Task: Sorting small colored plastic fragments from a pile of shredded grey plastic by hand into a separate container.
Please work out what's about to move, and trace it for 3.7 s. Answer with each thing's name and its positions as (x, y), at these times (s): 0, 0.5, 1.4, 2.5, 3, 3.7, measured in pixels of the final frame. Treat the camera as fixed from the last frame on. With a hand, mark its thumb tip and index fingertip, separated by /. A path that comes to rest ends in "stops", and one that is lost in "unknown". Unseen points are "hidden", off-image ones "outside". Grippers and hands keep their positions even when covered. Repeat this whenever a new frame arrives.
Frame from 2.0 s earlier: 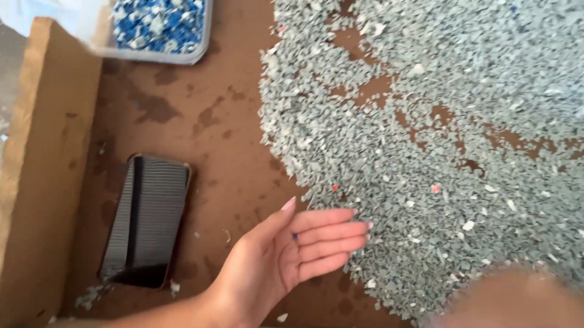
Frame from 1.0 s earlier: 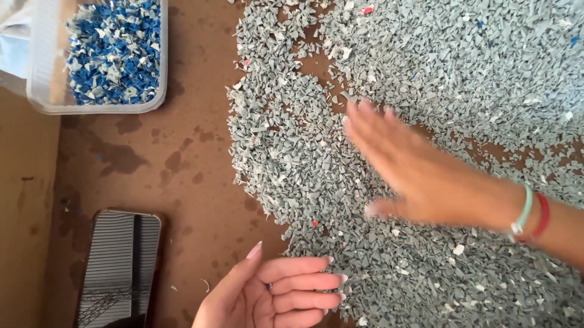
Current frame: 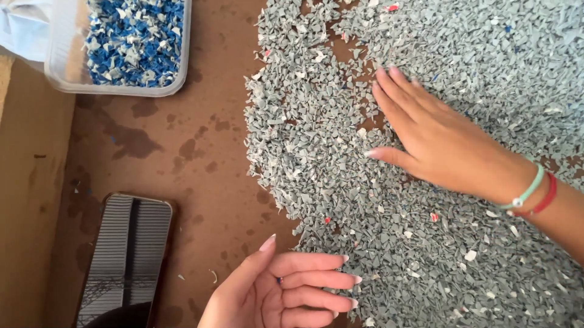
right hand: (369, 155)/(371, 81) (390, 169)/(376, 98) (355, 98)/(359, 89) (355, 83)/(362, 77) (354, 89)/(358, 80) (356, 81)/(367, 78)

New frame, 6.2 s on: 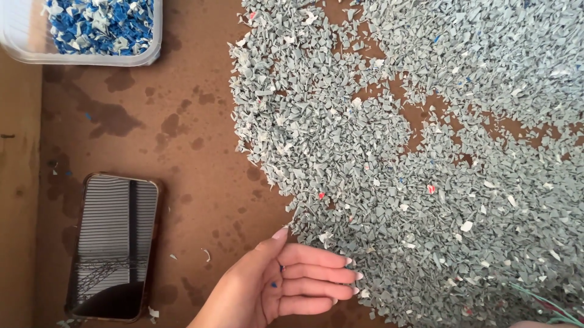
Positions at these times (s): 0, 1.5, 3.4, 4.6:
pile of shredded grey plastic: (424, 141) (424, 141) (426, 124) (423, 126)

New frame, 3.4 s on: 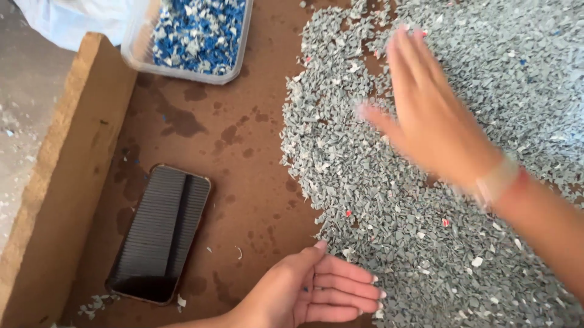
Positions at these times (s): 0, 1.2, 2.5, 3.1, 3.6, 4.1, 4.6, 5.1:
right hand: (357, 114)/(383, 44) (328, 241)/(304, 154) (390, 240)/(370, 158) (360, 109)/(371, 52) (350, 231)/(336, 144) (453, 281)/(416, 246) (420, 121)/(406, 123) (362, 53)/(359, 48)

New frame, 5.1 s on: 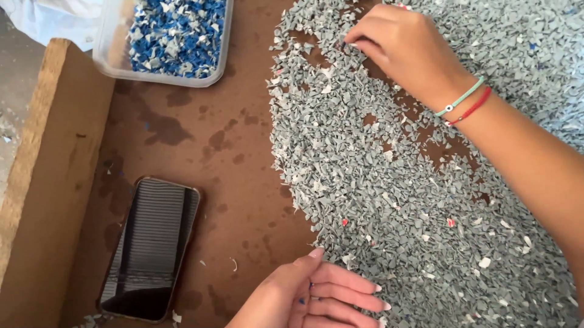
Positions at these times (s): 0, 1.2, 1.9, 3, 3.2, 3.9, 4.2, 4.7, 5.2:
small blue plastic fragments: (305, 296) (304, 298) (301, 291) (304, 275) (303, 276) (297, 285) (298, 277) (288, 275) (290, 275)
left hand: (323, 246)/(371, 291) (325, 248)/(373, 290) (320, 239)/(368, 283) (305, 226)/(350, 251) (304, 227)/(350, 253) (304, 231)/(363, 262) (304, 227)/(363, 255) (290, 227)/(345, 254) (290, 227)/(347, 253)
right hand: (354, 47)/(349, 42) (354, 47)/(355, 43) (363, 62)/(366, 63) (329, 278)/(320, 269) (325, 274)/(320, 268) outside/(400, 324) (470, 238)/(442, 201) (464, 140)/(471, 126) (464, 140)/(470, 129)

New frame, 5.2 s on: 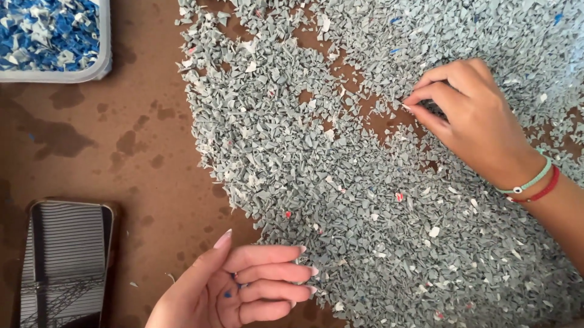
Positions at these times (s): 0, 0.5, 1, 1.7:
small blue plastic fragments: (232, 291) (244, 292) (251, 300) (245, 301)
left hand: (227, 237)/(295, 253) (244, 240)/(311, 260) (248, 247)/(298, 261) (242, 247)/(293, 271)
right hand: (410, 112)/(414, 100) (396, 158)/(400, 143) (257, 308)/(248, 299) (255, 304)/(255, 298)

